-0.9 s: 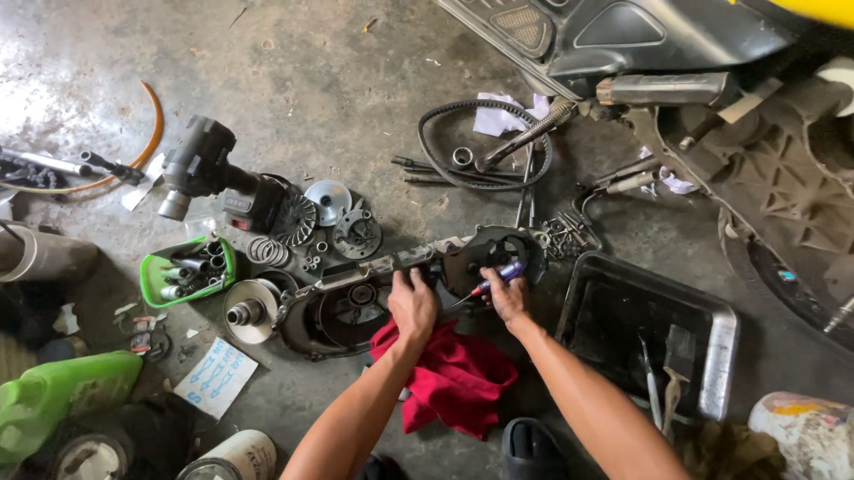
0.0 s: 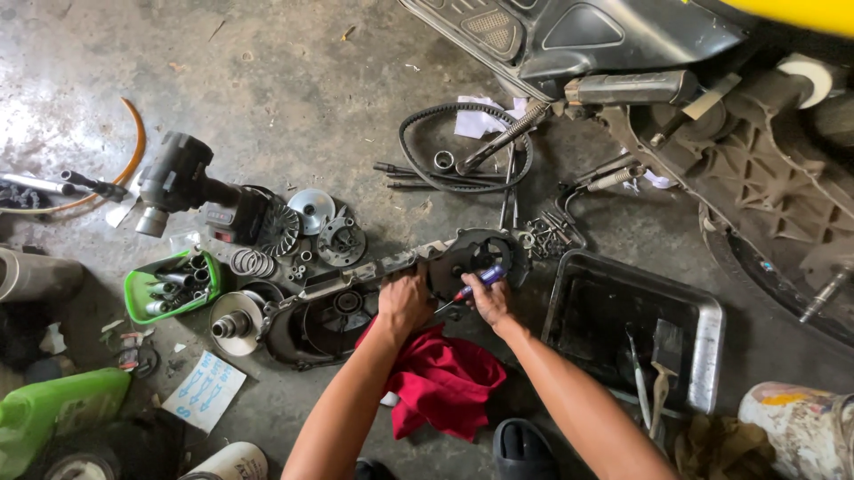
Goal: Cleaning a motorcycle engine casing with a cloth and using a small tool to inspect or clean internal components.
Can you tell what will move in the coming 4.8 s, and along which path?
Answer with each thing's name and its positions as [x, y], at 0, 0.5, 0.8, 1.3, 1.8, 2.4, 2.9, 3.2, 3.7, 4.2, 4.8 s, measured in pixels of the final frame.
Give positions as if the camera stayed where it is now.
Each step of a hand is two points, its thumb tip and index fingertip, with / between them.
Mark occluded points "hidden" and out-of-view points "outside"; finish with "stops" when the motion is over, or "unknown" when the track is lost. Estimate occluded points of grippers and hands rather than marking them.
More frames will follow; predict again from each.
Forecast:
red cloth: [440, 380] [440, 380] [440, 380] [440, 380] [440, 380] [440, 380] [440, 380] [440, 380] [440, 380] [442, 380] [443, 400]
left hand: [423, 287]/[425, 276] [431, 300]/[423, 268] [436, 291]/[428, 267] [434, 291]/[418, 278] [422, 299]/[410, 277] [386, 294]/[375, 284] [431, 291]/[426, 293] [429, 298]/[421, 285] [409, 319]/[400, 310] [418, 379]/[410, 359] [420, 373]/[414, 354]
right hand: [463, 276]/[471, 285] [466, 272]/[472, 281] [467, 270]/[471, 281] [463, 272]/[468, 285] [466, 271]/[472, 278] [466, 265]/[471, 273] [465, 265]/[471, 276] [464, 265]/[469, 279] [475, 262]/[478, 270] [485, 261]/[476, 267] [488, 262]/[477, 272]

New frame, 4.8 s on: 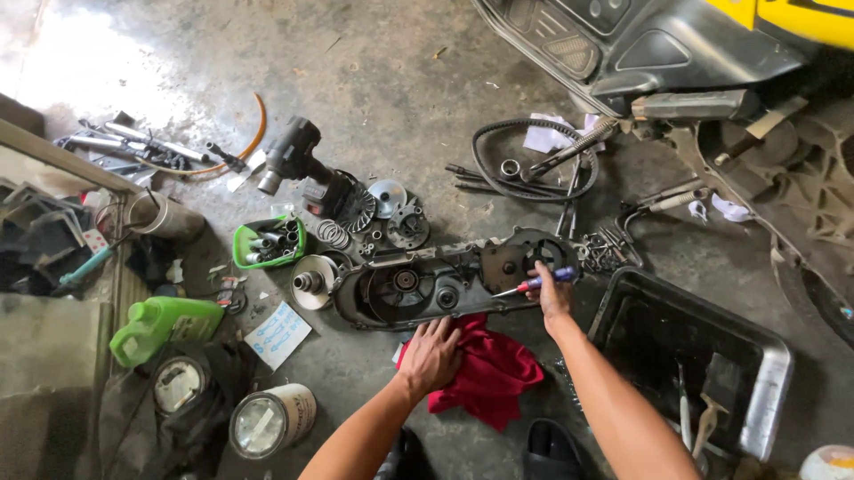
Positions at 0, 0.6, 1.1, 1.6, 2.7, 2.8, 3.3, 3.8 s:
purple and red screwdriver: [536, 283] [531, 283] [554, 310] [555, 309] [592, 312] [592, 312] [592, 312] hidden
red cloth: [479, 369] [471, 371] [466, 384] [588, 416] stops
dirty yellow-brown rag: outside outside outside outside [738, 448] [742, 448] [752, 469] [722, 378]
left hand: [460, 352]/[457, 334] [459, 355]/[460, 332] [461, 372]/[467, 354] [489, 353]/[486, 332] [769, 421]/[784, 397] [737, 430]/[770, 414] [700, 417]/[739, 401] [594, 271]/[586, 247]
right hand: [541, 265]/[529, 273] [530, 272]/[534, 283] [550, 295]/[560, 303] [559, 307]/[571, 312] [704, 456]/[746, 446] [696, 446]/[746, 431] [712, 462]/[738, 474] [715, 388]/[722, 381]

